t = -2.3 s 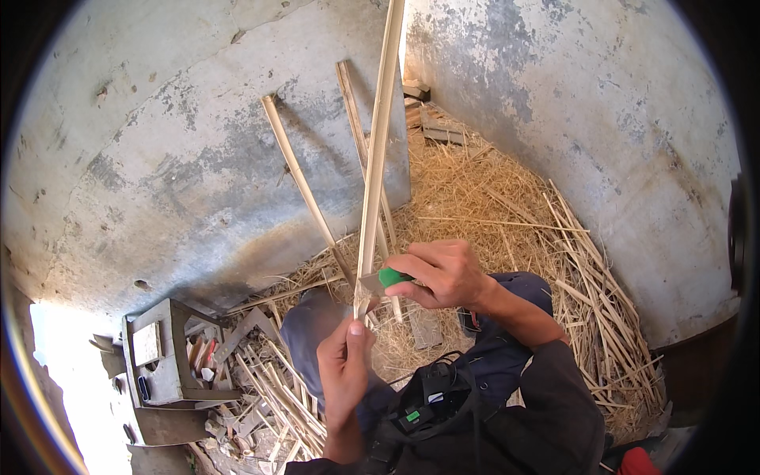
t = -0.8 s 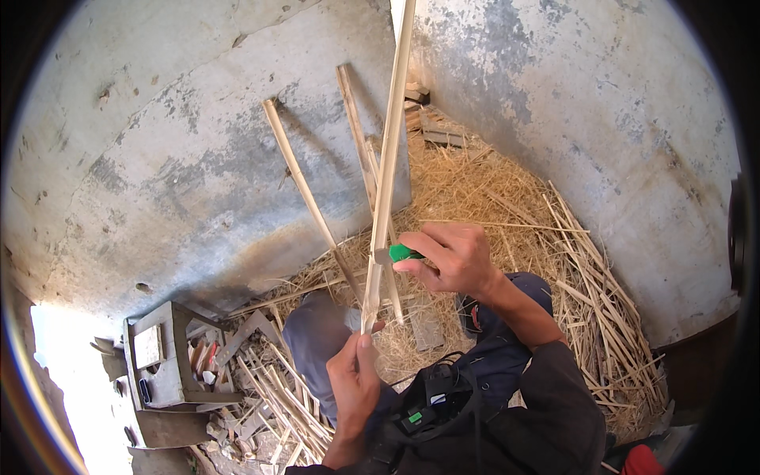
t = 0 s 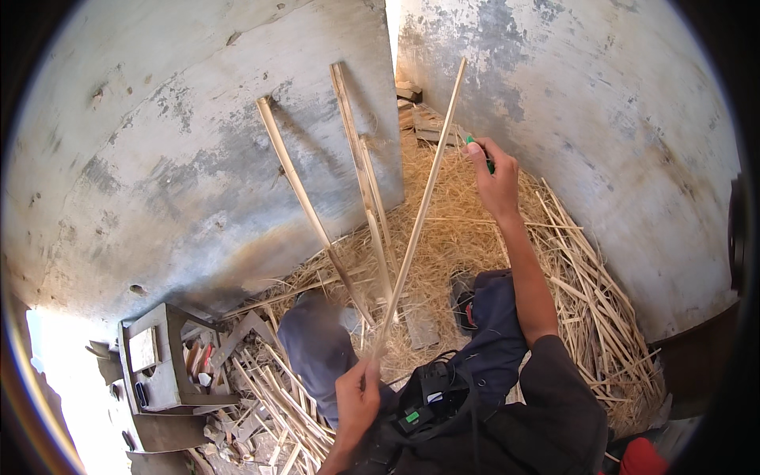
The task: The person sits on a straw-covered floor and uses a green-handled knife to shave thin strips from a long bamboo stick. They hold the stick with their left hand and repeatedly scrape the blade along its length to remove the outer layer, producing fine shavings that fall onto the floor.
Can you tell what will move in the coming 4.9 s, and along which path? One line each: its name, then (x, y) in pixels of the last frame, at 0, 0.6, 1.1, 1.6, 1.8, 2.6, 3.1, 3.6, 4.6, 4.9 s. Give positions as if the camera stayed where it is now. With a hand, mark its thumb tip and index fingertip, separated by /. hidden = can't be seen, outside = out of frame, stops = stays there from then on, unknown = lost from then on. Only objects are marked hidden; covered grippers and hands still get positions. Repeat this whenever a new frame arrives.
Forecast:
long bamboo stick: (418, 226) (370, 172) (374, 172) (374, 172) (380, 172) (394, 195) (407, 219) (415, 236) (393, 183) (383, 166)
green-handled knife: (477, 150) (390, 278) (389, 283) (391, 273) (397, 258) (422, 198) (450, 158) (471, 131) (446, 170) (391, 260)
left hand: (373, 361)/(380, 350) (357, 328)/(362, 310) (361, 328)/(356, 308) (361, 328)/(360, 310) (361, 332)/(363, 315) (364, 351)/(365, 337) (367, 369)/(365, 353) (365, 381)/(365, 368) (358, 334)/(371, 325) (356, 321)/(372, 311)
right hand: (465, 146)/(464, 146) (383, 295)/(388, 271) (381, 300)/(388, 275) (383, 290)/(391, 266) (385, 276)/(395, 253) (409, 208)/(415, 193) (437, 158)/(440, 152) (458, 126)/(459, 123) (434, 177)/(437, 174) (386, 278)/(388, 254)

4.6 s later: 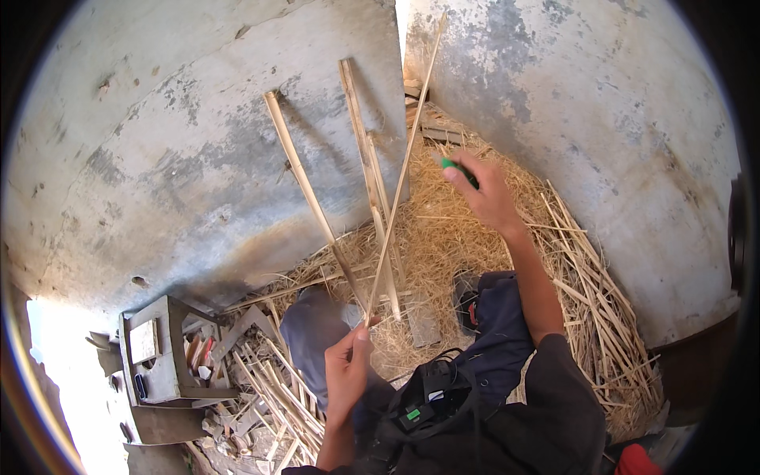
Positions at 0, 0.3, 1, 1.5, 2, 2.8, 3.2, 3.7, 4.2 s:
long bamboo stick: (401, 180) (392, 163) (384, 162) (379, 162) (382, 166) (386, 172) (390, 177) (402, 189) (408, 215)
green-handled knife: (455, 169) (398, 257) (395, 263) (394, 260) (397, 250) (401, 245) (406, 239) (430, 198) (453, 155)
curled bamboo shavings: hidden hidden hidden hidden hidden hidden hidden (423, 209) (446, 114)
left hand: (362, 331)/(376, 322) (360, 317)/(377, 308) (358, 318)/(378, 308) (357, 321)/(375, 309) (360, 327)/(377, 316) (360, 339)/(377, 329) (360, 342)/(377, 333) (363, 355)/(380, 350) (364, 367)/(376, 359)
right hand: (443, 176)/(445, 172) (393, 274)/(396, 251) (389, 280)/(395, 255) (388, 276)/(395, 252) (390, 267)/(399, 244) (391, 260)/(403, 237) (395, 253)/(406, 232) (414, 208)/(423, 192) (437, 155)/(441, 152)

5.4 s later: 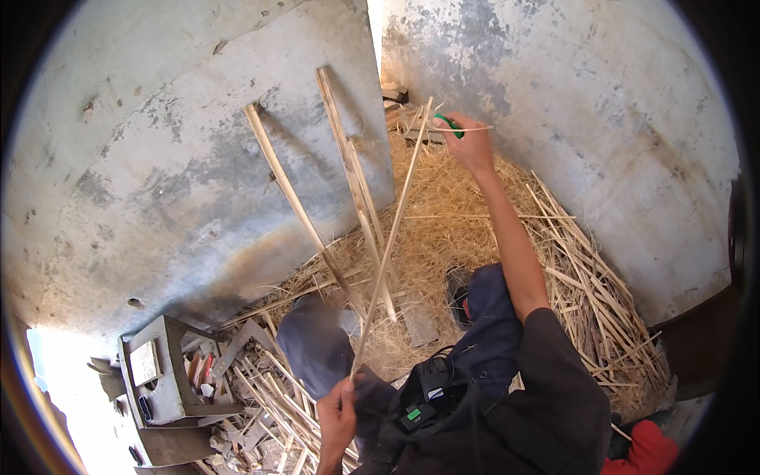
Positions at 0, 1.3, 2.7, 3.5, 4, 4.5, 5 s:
long bamboo stick: (388, 249) (396, 232) (367, 261) (356, 297) (368, 316) (352, 302) (358, 270)
green-handled knife: (450, 123) (447, 154) (416, 180) (433, 192) (468, 181) (464, 149) (405, 209)
curled bamboo shavings: (442, 126) (439, 165) hidden (419, 228) (445, 219) (379, 207) (371, 174)
left hand: (349, 383)/(359, 378) (364, 317)/(378, 313) (352, 331)/(348, 323) (334, 346)/(332, 338) (336, 357)/(345, 350) (330, 352)/(332, 346) (341, 347)/(342, 340)
right hand: (435, 121)/(440, 121) (433, 154)/(441, 142) (407, 187)/(407, 171) (422, 203)/(421, 200) (471, 200)/(472, 207) (446, 157)/(435, 144) (394, 223)/(400, 203)

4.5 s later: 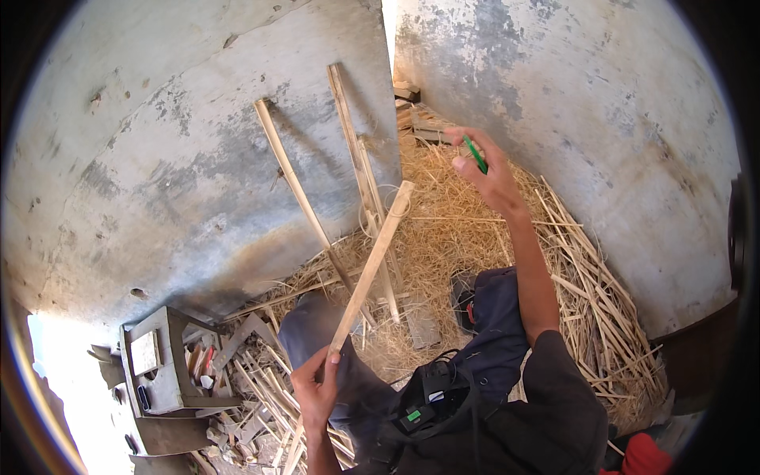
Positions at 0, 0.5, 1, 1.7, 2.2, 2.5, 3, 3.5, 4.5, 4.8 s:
long bamboo stick: (355, 303) (362, 271) (368, 272) (373, 280) (370, 256) (372, 233) (374, 209) (376, 206) (395, 252) (396, 258)
green-handled knife: (474, 153) (412, 213) (416, 205) (432, 192) (402, 228) (392, 252) (388, 269) (390, 262) (427, 190) (432, 179)
curled bamboo shavings: (386, 209) (378, 176) (396, 159) (415, 177) (405, 137) (415, 109) (416, 77) (418, 78) (438, 143) (436, 148)
left hand: (331, 352)/(333, 346) (342, 348)/(343, 341) (345, 353)/(352, 345) (350, 359)/(360, 351) (350, 343)/(371, 339) (350, 334)/(379, 330) (360, 317)/(385, 327) (365, 315)/(379, 339) (381, 345)/(385, 358) (382, 350)/(385, 359)
right hand: (456, 161)/(445, 147) (400, 226)/(407, 206) (402, 217)/(409, 198) (427, 176)/(412, 199) (393, 237)/(397, 222) (382, 268)/(390, 244) (378, 287)/(384, 263) (380, 277)/(389, 252) (413, 195)/(420, 183) (418, 183)/(424, 171)

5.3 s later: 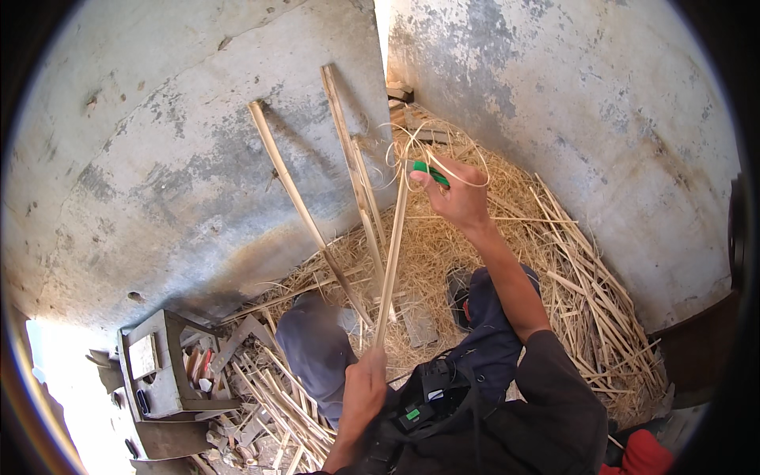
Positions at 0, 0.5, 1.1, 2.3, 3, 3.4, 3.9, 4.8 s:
long bamboo stick: (393, 259) (355, 258) (379, 268) (351, 297) (380, 234) (393, 250) (415, 239) (368, 162)
green-handled knife: (427, 172) (413, 227) (413, 194) (462, 174) (422, 202) (442, 197) (482, 175) (381, 272)
curled bamboo shavings: (432, 152) (389, 153) (405, 185) (462, 183) hidden hidden hidden hidden
left hand: (379, 353)/(381, 358) (350, 336)/(354, 352) (360, 336)/(358, 349) (322, 355)/(332, 376) (352, 314)/(375, 332) (376, 324)/(381, 314) (360, 369)/(366, 357) (366, 302)/(374, 295)
right hand: (412, 174)/(421, 170) (401, 239)/(403, 230) (415, 203)/(416, 169) (446, 166)/(438, 178) (399, 202)/(379, 199) (415, 190)/(410, 203) (466, 153)/(456, 156) (380, 284)/(381, 261)

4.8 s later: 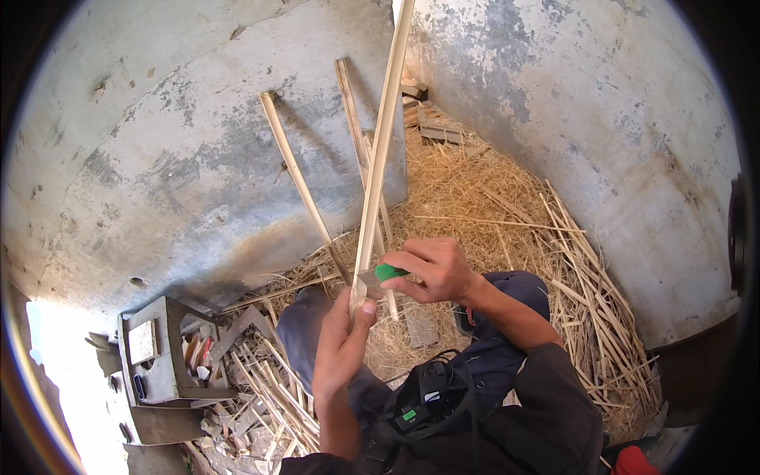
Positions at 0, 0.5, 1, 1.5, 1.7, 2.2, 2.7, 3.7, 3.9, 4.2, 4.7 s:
long bamboo stick: (379, 160) (388, 156) (391, 156) (389, 154) (388, 157) (392, 167) (402, 197) (414, 243) (425, 259) (393, 227) (376, 167)
green-handled knife: (386, 273) (388, 272) (389, 275) (389, 269) (392, 264) (409, 228) (436, 193) (479, 137) (506, 132) (476, 154) (382, 275)
left hand: (370, 302)/(377, 296) (356, 296)/(365, 279) (361, 295)/(369, 276) (359, 299)/(369, 283) (360, 302)/(368, 283) (361, 314)/(367, 296) (360, 340)/(364, 325) (359, 372)/(362, 359) (360, 381)/(364, 370) (349, 351)/(366, 344) (348, 305)/(354, 285)
right hand: (384, 285)/(387, 262) (384, 286)/(387, 260) (385, 289)/(389, 264) (384, 286)/(389, 257) (387, 272)/(395, 247) (398, 239)/(407, 218) (419, 199)/(429, 185) (464, 130)/(467, 129) (493, 122)/(492, 129) (473, 144)/(464, 156) (376, 288)/(380, 266)

